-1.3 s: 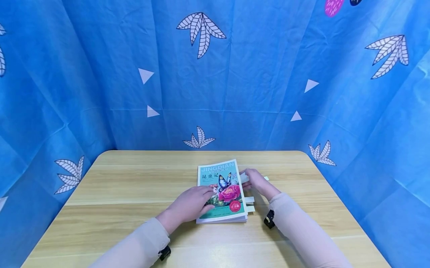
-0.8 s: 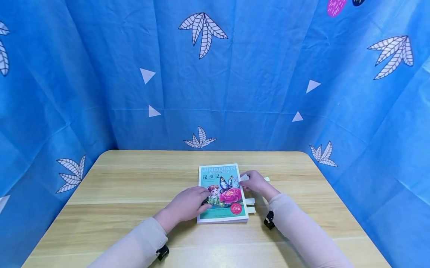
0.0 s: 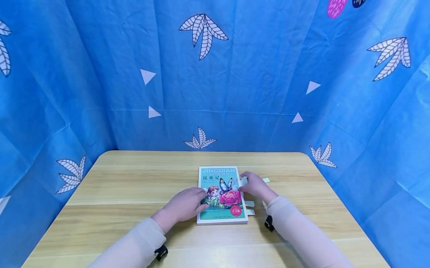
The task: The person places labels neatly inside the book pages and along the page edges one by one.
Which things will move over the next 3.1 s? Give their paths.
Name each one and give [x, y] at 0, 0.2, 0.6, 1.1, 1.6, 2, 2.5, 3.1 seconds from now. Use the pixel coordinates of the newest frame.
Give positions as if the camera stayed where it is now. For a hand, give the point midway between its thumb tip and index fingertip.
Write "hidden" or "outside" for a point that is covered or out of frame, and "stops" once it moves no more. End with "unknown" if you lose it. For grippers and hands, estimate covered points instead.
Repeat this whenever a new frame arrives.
right hand: [237, 183] [237, 183] [236, 184] [232, 188] [230, 194] [230, 196] [230, 197] unknown

